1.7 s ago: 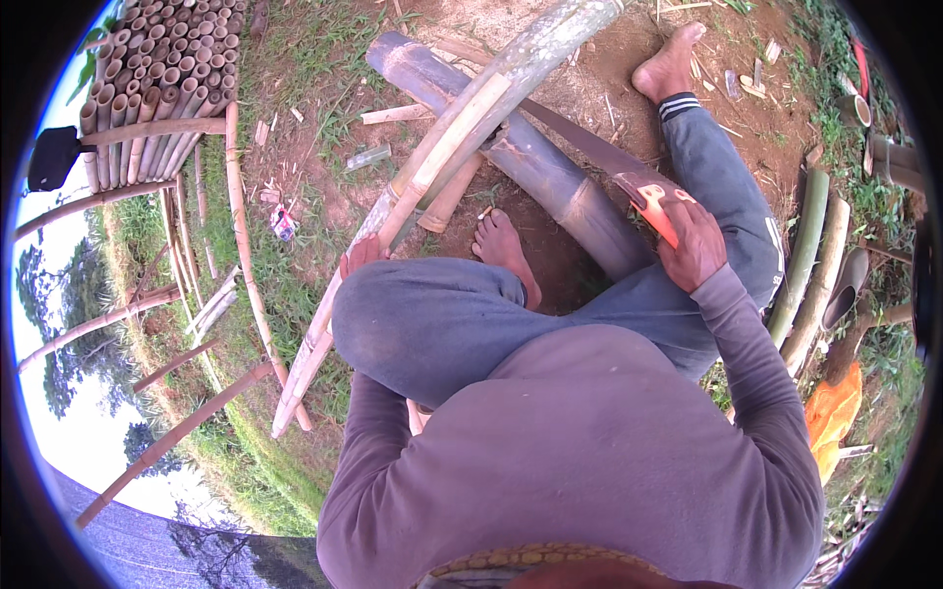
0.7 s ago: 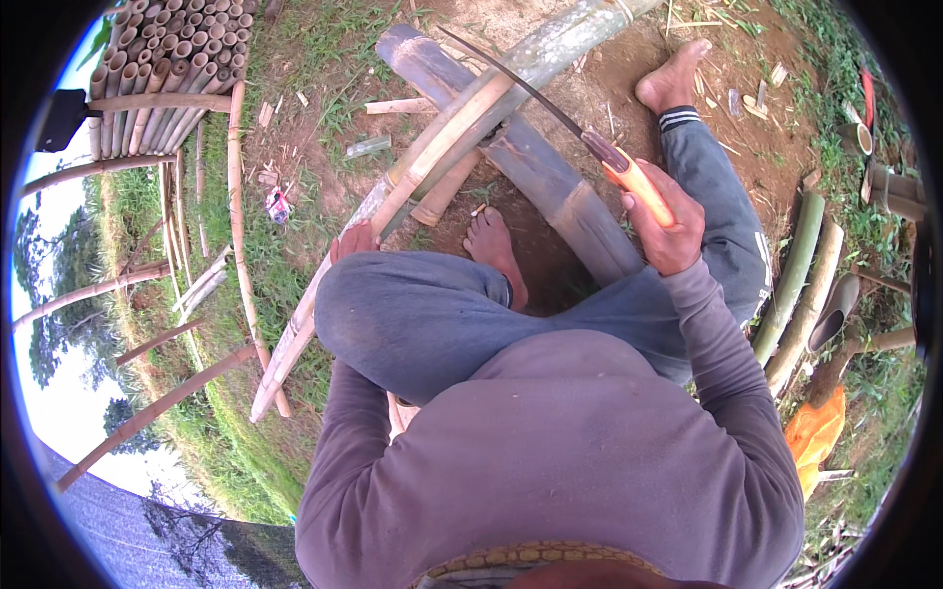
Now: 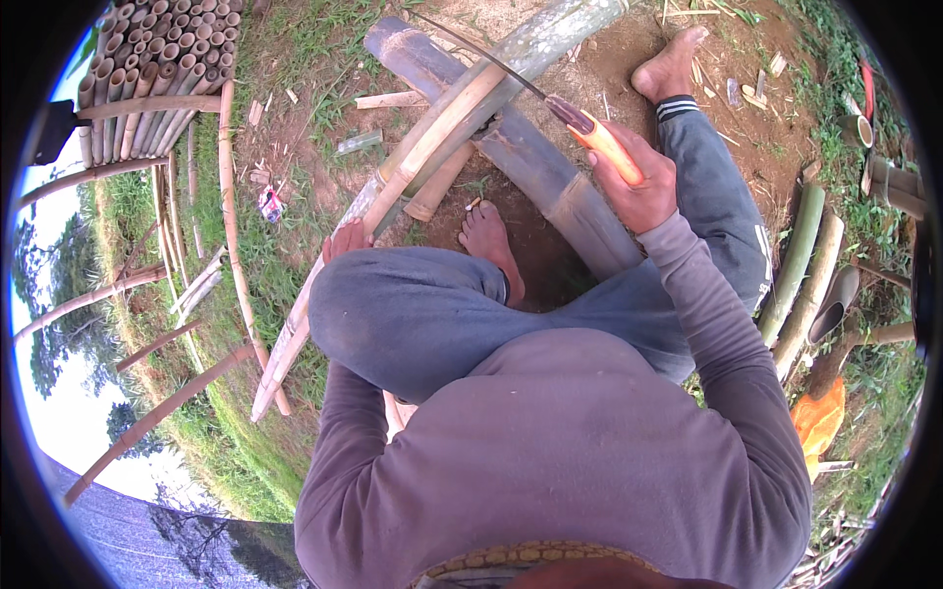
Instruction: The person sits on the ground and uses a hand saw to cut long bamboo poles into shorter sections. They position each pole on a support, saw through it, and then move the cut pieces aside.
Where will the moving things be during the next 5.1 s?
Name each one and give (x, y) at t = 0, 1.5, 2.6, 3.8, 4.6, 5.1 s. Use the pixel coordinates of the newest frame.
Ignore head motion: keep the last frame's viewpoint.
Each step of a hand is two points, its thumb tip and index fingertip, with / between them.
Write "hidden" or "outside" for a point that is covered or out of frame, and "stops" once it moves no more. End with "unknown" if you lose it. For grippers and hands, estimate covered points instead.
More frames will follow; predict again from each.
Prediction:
hand saw with orange handle: (548, 102) (524, 66) (523, 62) (596, 161) (537, 85) (577, 142)
long pale green bamboo pole: (474, 109) (464, 111) (468, 114) (463, 112) (463, 111) (449, 123)
thin split bamboo strip: (404, 172) (401, 216) stops
left hand: (371, 239)/(359, 220) (433, 182)/(402, 142) (434, 187)/(406, 145) (428, 186)/(399, 153) (429, 185)/(401, 149) (423, 190)/(395, 159)
right hand: (593, 158)/(602, 124) (567, 116)/(580, 114) (568, 106)/(577, 106) (648, 241)/(653, 232) (590, 144)/(598, 141) (628, 211)/(635, 203)

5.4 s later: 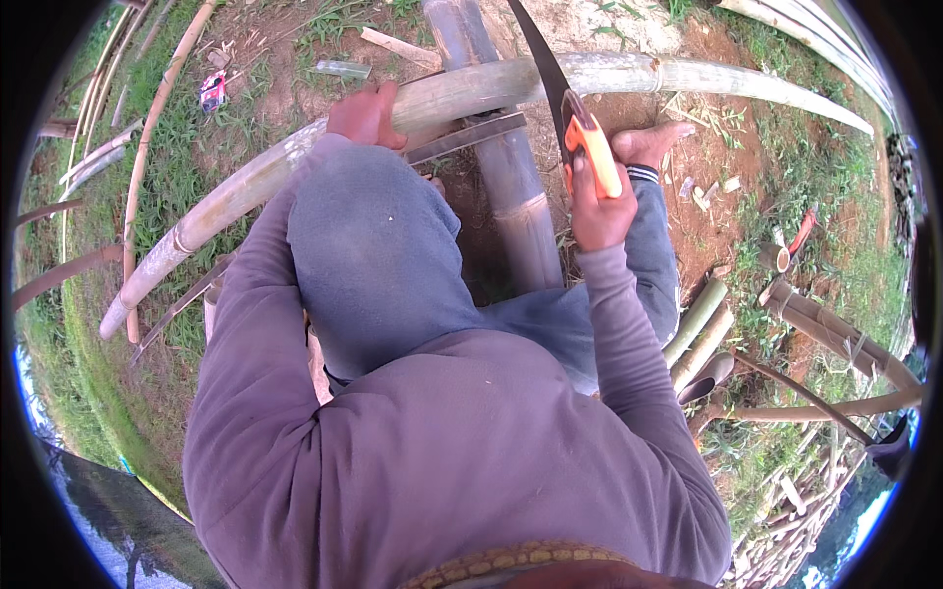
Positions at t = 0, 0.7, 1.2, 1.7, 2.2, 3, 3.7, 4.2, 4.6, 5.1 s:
hand saw with orange handle: (561, 97) (588, 219) (589, 192) (560, 87) (559, 78) (593, 215) (554, 73) (590, 199) (561, 77) (561, 73)
long pale green bamboo pole: (464, 90) (466, 92) (468, 92) (476, 89) (473, 91) (472, 93) (468, 100) (479, 91) (485, 92) (489, 90)
left hand: (399, 136)/(390, 94) (395, 142)/(389, 96) (398, 139)/(393, 92) (401, 134)/(397, 87) (402, 136)/(396, 89) (399, 140)/(394, 95) (403, 143)/(397, 95) (399, 144)/(395, 100) (403, 136)/(405, 88) (415, 137)/(411, 91)
right hand: (576, 162)/(582, 166) (597, 298)/(604, 292) (602, 267)/(611, 261) (582, 156)/(587, 161) (577, 146)/(583, 146) (604, 293)/(610, 286) (584, 116)/(585, 109) (617, 274)/(629, 245) (581, 121)/(594, 104) (581, 127)/(595, 110)

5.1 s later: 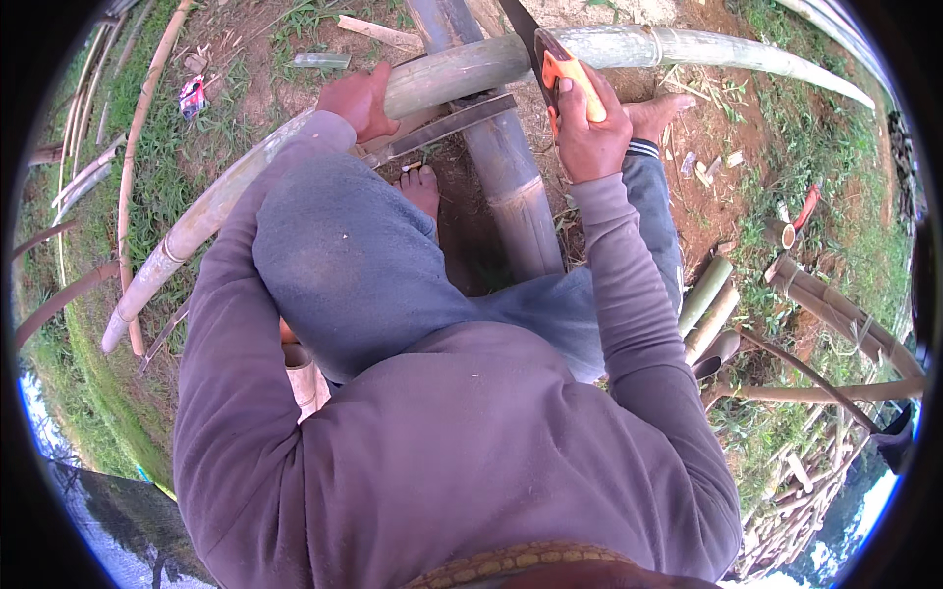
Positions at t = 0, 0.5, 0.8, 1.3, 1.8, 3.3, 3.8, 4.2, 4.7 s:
hand saw with orange handle: (538, 44) (549, 79) (584, 199) (571, 156) (561, 130) (542, 83) (546, 92) (579, 159) (584, 144)
left hand: (391, 127)/(382, 80) (384, 126)/(378, 81) (381, 129)/(381, 84) (383, 127)/(375, 81) (382, 120)/(375, 78) (383, 125)/(379, 82) (390, 118)/(389, 62) (388, 125)/(390, 75) (390, 128)/(389, 72)
right hand: (565, 101)/(579, 80) (585, 149)/(597, 125) (610, 279)/(622, 247) (604, 228)/(619, 195) (591, 200)/(602, 173) (570, 146)/(586, 120) (565, 158)/(578, 132) (612, 232)/(630, 200) (625, 225)/(636, 193)

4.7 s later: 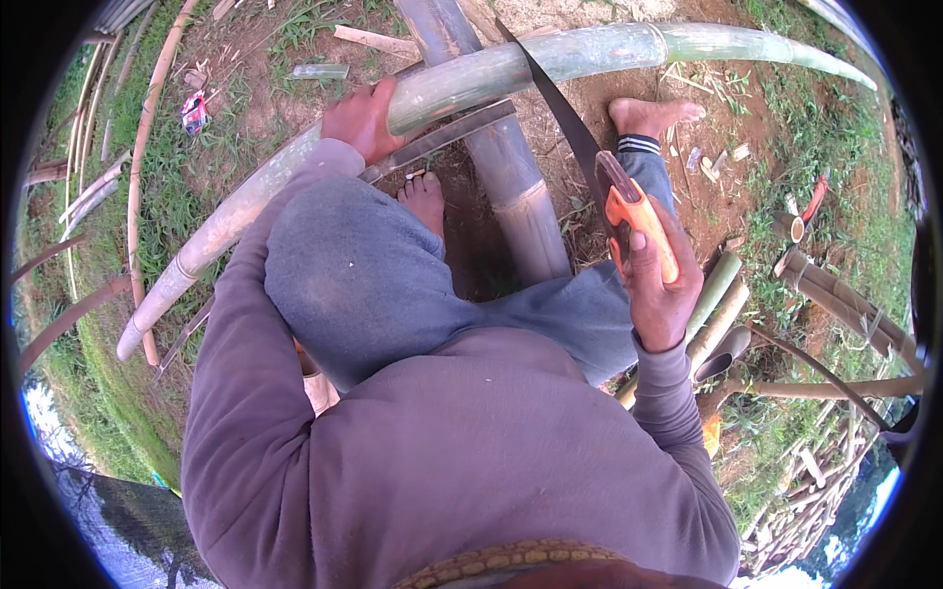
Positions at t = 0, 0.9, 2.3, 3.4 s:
hand saw with orange handle: (589, 155) (596, 191) (575, 169) (561, 179)
long pale green bamboo pole: (464, 78) (472, 76) (443, 40) (451, 34)
left hand: (397, 138)/(394, 82) (397, 136)/(395, 79) (367, 98)/(360, 52) (362, 99)/(354, 50)
right hand: (631, 237)/(642, 204) (625, 277)/(642, 247) (606, 254)/(621, 223) (574, 252)/(584, 245)

